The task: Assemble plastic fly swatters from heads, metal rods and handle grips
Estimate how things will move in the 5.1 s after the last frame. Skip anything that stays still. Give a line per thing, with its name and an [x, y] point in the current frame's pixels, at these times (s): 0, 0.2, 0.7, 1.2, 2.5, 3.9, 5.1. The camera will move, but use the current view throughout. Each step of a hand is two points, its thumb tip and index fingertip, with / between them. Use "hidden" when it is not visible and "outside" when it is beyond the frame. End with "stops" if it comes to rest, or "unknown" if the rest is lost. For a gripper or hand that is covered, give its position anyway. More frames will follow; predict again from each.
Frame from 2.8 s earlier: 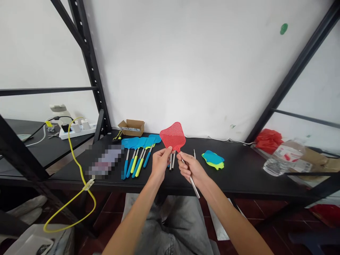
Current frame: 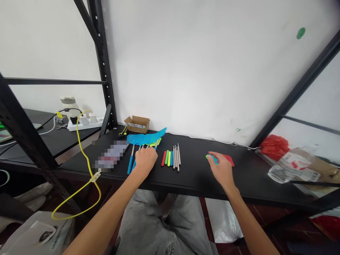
blue swatter head: [155, 135] [173, 122] [199, 126] [199, 132] [160, 139] [215, 159] [215, 159]
blue handle grip: [165, 151] [168, 150] [193, 153] [162, 154] hidden [163, 157] [163, 157]
metal rod: hidden [170, 139] [195, 141] [211, 162] [190, 162] [183, 160] [183, 160]
yellow swatter head: [156, 143] [156, 143] [156, 143] [156, 143] [156, 143] [156, 143] [187, 130]
yellow handle grip: [144, 163] [144, 163] [144, 163] [144, 163] [144, 163] hidden [181, 157]
metal rod: hidden [149, 151] [149, 151] [149, 151] [149, 151] hidden [182, 146]
left hand: [154, 153]/[151, 156] [168, 155]/[163, 156] [195, 159]/[199, 169] [162, 157]/[156, 156] [170, 143]/[174, 149] [145, 160]/[147, 156] [184, 160]/[181, 174]
right hand: [210, 156]/[209, 153] [186, 147]/[182, 150] [197, 137]/[197, 142] [206, 146]/[203, 146] [187, 147]/[187, 147] [191, 153]/[188, 152] [181, 140]/[182, 143]

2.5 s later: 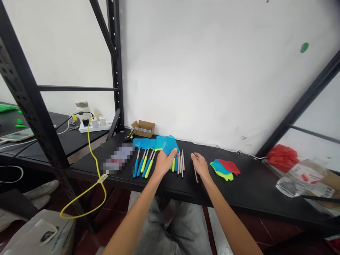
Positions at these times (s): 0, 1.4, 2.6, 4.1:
blue swatter head: [167, 145] [220, 168] stops
metal rod: [195, 170] [188, 167] stops
yellow swatter head: [164, 148] [164, 148] [193, 137] [165, 148]
yellow handle grip: [149, 169] hidden [190, 163] hidden
metal rod: [154, 155] hidden [188, 153] [194, 175]
left hand: [176, 150]/[180, 155] [151, 165]/[153, 161] [190, 167]/[186, 181] [177, 155]/[178, 165]
right hand: [192, 154]/[192, 154] [197, 161]/[194, 159] [187, 147]/[188, 150] [191, 155]/[191, 152]

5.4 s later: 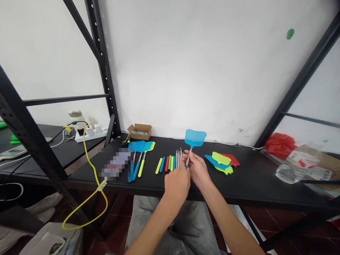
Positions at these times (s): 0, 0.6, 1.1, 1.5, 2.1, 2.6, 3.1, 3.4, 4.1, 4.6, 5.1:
blue swatter head: [195, 138] [201, 134] [186, 141] [179, 146] [135, 133] [179, 154] [223, 160] [220, 161] [223, 166] stops
blue handle grip: [186, 166] [160, 158] [159, 161] [159, 164] [157, 167] stops
metal rod: [189, 156] [204, 167] [195, 179] [194, 184] [191, 167] [188, 170] [188, 170] [188, 170] hidden hidden hidden
yellow swatter head: [151, 146] [151, 146] [151, 146] [151, 146] [151, 146] [151, 146] [151, 146] [151, 146] [201, 139] [203, 138] [238, 128]
yellow handle grip: [141, 168] [141, 168] [141, 168] [141, 168] [141, 168] [141, 168] [158, 167] [169, 166] [194, 165] [197, 168] [183, 179]
metal rod: [144, 155] [144, 155] [144, 155] [144, 155] [144, 155] [144, 155] [162, 155] [172, 155] [196, 155] [199, 156] [236, 161]
left hand: [185, 169]/[182, 169] [163, 161]/[160, 161] [159, 166]/[157, 159] [167, 163]/[164, 157] [152, 142]/[155, 145] [186, 165]/[184, 178] [147, 163]/[141, 162] [149, 164]/[145, 167] [195, 168]/[193, 166] [198, 165]/[200, 179] [184, 183]/[187, 191]
right hand: [189, 152]/[186, 153] [204, 150]/[201, 147] [189, 155]/[184, 161] [184, 160]/[182, 167] [190, 163]/[190, 171] [191, 155]/[191, 149] [228, 157]/[231, 152] [218, 156]/[220, 150] [196, 150]/[193, 155] [203, 147]/[197, 155] [239, 141]/[235, 141]

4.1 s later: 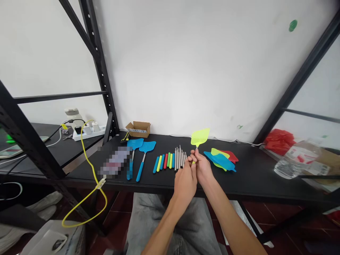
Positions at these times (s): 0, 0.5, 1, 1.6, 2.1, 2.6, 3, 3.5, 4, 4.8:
yellow swatter head: [200, 137] [202, 135] [238, 125] [206, 140] [174, 145] [164, 149] [192, 155] [219, 155] stops
yellow handle grip: [193, 162] [196, 165] [182, 176] [155, 158] [147, 160] stops
metal rod: [195, 152] [198, 154] [236, 158] [215, 179] [186, 162] [188, 166] [189, 170] [190, 167] hidden hidden
blue swatter head: [148, 147] [148, 147] [148, 147] [148, 147] [148, 147] [148, 147] [148, 147] [147, 147] [190, 135] [216, 131]
blue handle grip: [140, 171] [140, 171] [140, 171] [140, 171] [140, 171] [140, 171] [140, 171] [144, 165] [183, 167] [191, 188]
metal rod: [144, 157] [144, 157] [144, 157] [144, 157] [144, 157] [144, 157] [144, 157] [145, 157] [185, 153] [204, 152]
left hand: [194, 165]/[192, 163] [198, 162]/[199, 176] [183, 181]/[186, 188] [167, 165]/[165, 162] [174, 152]/[172, 163] [175, 156]/[177, 167] [187, 167]/[186, 174] [144, 168]/[141, 166] [185, 173]/[183, 164] [185, 181]/[193, 189]
right hand: [195, 147]/[192, 153] [202, 144]/[196, 153] [239, 138]/[235, 138] [208, 155]/[206, 161] [185, 166]/[187, 178] unknown

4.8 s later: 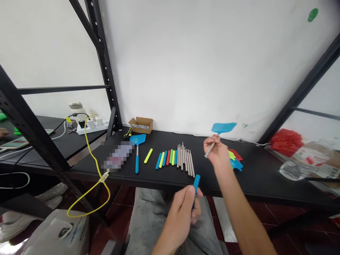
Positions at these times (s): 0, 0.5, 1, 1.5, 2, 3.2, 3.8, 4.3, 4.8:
blue swatter head: [224, 127] [203, 132] [173, 146] [144, 138] [186, 155] [239, 170] stops
blue handle grip: [196, 184] [156, 156] [152, 157] stops
metal rod: [210, 148] [208, 168] [198, 194] [206, 173] hidden hidden [194, 163] hidden hidden
blue swatter head: [138, 139] [138, 139] [138, 139] [138, 139] [138, 139] [217, 131] [242, 129] [191, 140] [190, 145]
blue handle grip: [137, 164] [137, 164] [137, 164] [137, 164] [137, 164] [195, 163] [169, 170] [157, 155] [157, 155]
metal rod: [138, 150] [138, 150] [138, 150] [138, 150] [138, 150] [204, 148] [225, 164] [205, 186] [210, 197]
left hand: [188, 177]/[196, 186] [159, 157]/[156, 154] [182, 155]/[184, 158] [153, 141]/[159, 145] [195, 164]/[195, 173] [190, 170]/[190, 160] [175, 173]/[175, 172] [182, 161]/[182, 160] [197, 155]/[193, 167]
right hand: [212, 135]/[215, 137] [207, 144]/[201, 146] [183, 163]/[182, 174] [199, 152]/[198, 152] [196, 157]/[193, 149] [201, 146]/[193, 147] [236, 136]/[231, 142] [199, 154]/[195, 163] [199, 164]/[199, 176]

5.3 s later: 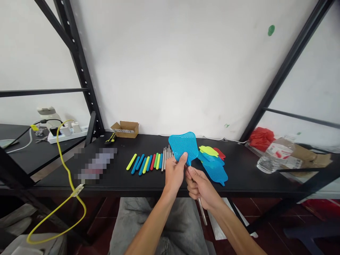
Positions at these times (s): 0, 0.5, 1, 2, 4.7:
blue swatter head: [184, 146] [196, 133] [209, 148] [209, 148] hidden
metal rod: [199, 200] [206, 214] [196, 174] [176, 154] [176, 154]
left hand: [188, 154]/[183, 169] [198, 137]/[196, 148] [151, 158]/[147, 151] [147, 166]/[145, 156] [142, 137]/[140, 126]
right hand: [190, 165]/[190, 178] [197, 183]/[195, 193] [192, 163]/[191, 155] [252, 252]/[246, 250] unknown

